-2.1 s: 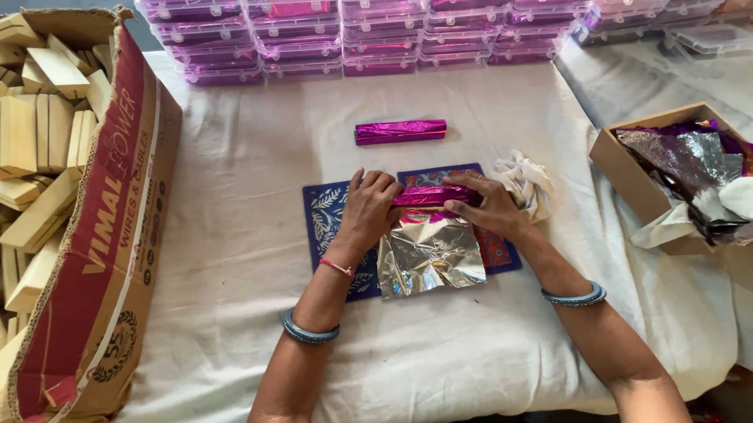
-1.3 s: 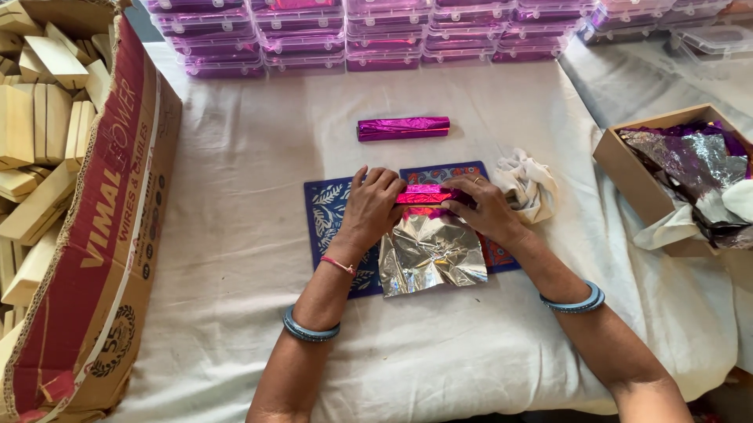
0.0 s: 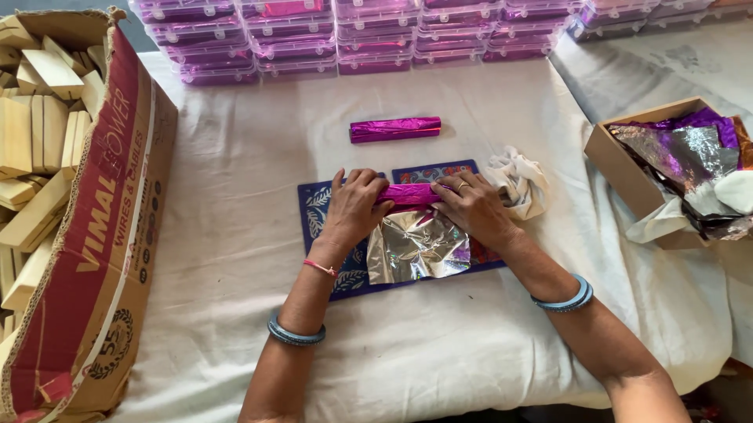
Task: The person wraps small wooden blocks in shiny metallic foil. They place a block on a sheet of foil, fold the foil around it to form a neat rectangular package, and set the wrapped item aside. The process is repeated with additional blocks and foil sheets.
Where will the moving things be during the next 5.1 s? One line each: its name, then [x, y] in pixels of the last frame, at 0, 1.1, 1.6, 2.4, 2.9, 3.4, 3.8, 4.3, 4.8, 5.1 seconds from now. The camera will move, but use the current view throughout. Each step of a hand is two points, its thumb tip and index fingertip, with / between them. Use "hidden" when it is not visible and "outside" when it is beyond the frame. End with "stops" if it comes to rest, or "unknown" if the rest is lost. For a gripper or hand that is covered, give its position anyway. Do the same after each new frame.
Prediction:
left hand: [392, 205]/[387, 184] [384, 212]/[382, 187] [373, 212]/[380, 176] [395, 218]/[399, 194] [363, 216]/[374, 189] [400, 213]/[383, 202] [399, 220]/[389, 199] [358, 201]/[356, 198] [398, 215]/[396, 192] [391, 205]/[393, 191]

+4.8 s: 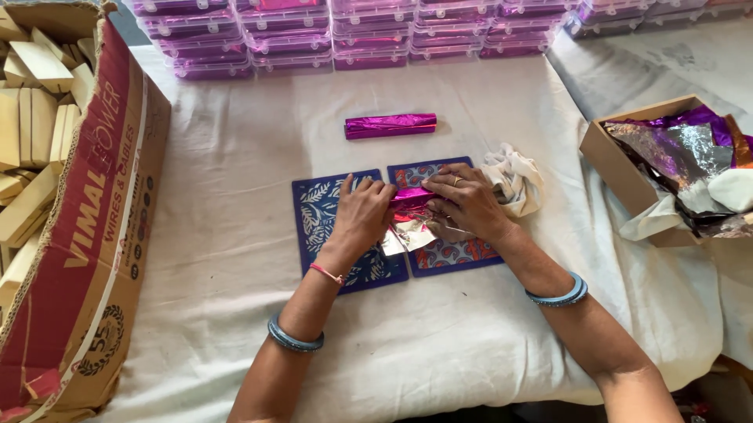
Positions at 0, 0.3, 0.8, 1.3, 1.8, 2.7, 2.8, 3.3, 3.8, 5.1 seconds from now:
left hand: [395, 213]/[393, 190] [388, 203]/[390, 189] [382, 207]/[392, 190] [404, 260]/[396, 234] [372, 245]/[383, 239] [375, 248]/[384, 242] [375, 248]/[382, 243] [369, 244]/[371, 239] [366, 241]/[366, 239] [384, 223]/[381, 178]
right hand: [430, 204]/[427, 183] [431, 203]/[425, 179] [430, 205]/[418, 181] [425, 218]/[421, 184] [430, 213]/[421, 189] [428, 219]/[420, 197] [428, 218]/[421, 199] [429, 212]/[421, 189] [431, 211]/[426, 197] [428, 210]/[423, 187]

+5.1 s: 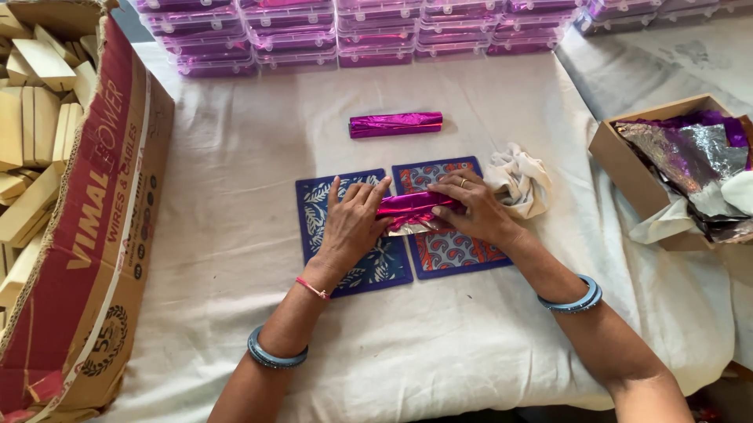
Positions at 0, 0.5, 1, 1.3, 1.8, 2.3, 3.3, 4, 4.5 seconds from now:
left hand: [390, 222]/[387, 176] [385, 222]/[390, 186] [385, 223]/[388, 207] [397, 226]/[386, 213] [385, 222]/[383, 200] [345, 209]/[350, 187] [333, 193]/[333, 190] [349, 192]/[350, 181] [392, 223]/[395, 199]
right hand: [435, 209]/[430, 185] [434, 213]/[431, 191] [430, 217]/[432, 210] [430, 221]/[427, 197] [429, 222]/[424, 199] [434, 214]/[427, 192] stops

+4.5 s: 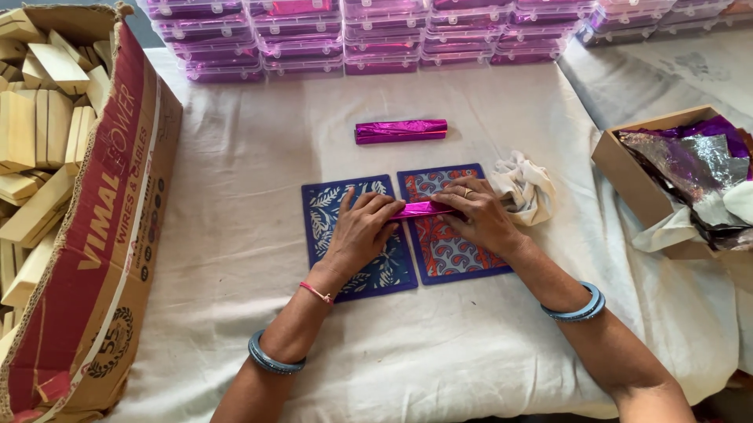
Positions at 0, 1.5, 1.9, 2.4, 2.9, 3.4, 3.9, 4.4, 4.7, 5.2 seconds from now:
magenta foil-wrapped block: [421, 209] [409, 202] [413, 200] [421, 152] [424, 151] [425, 151] [425, 151] [430, 152] [425, 157] [424, 154]
left hand: [397, 227]/[401, 203] [381, 215]/[367, 179] [380, 218]/[369, 181] [381, 220]/[373, 190] [381, 220]/[375, 194] [382, 219]/[376, 198] [415, 198]/[411, 161] [414, 156]/[409, 141] [416, 154]/[412, 136] [413, 156]/[413, 144]
right hand: [439, 218]/[434, 198] [438, 211]/[437, 188] [438, 209]/[438, 186] [442, 159]/[446, 141] [452, 163]/[460, 132] [474, 169]/[480, 147] [474, 166]/[472, 145] [458, 157]/[469, 130] [433, 154]/[439, 130] [435, 164]/[442, 146]

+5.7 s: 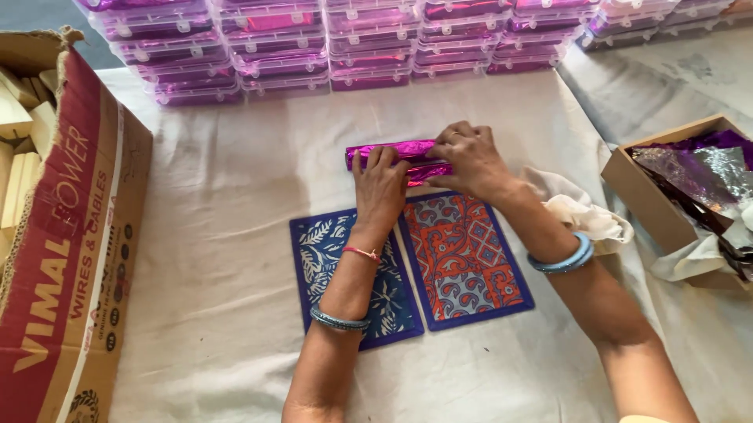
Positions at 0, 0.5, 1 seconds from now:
left hand: [407, 177]/[406, 167] [408, 178]/[408, 167] [403, 168]/[400, 153]
right hand: [427, 187]/[431, 153] [450, 185]/[461, 165] [478, 183]/[481, 170]

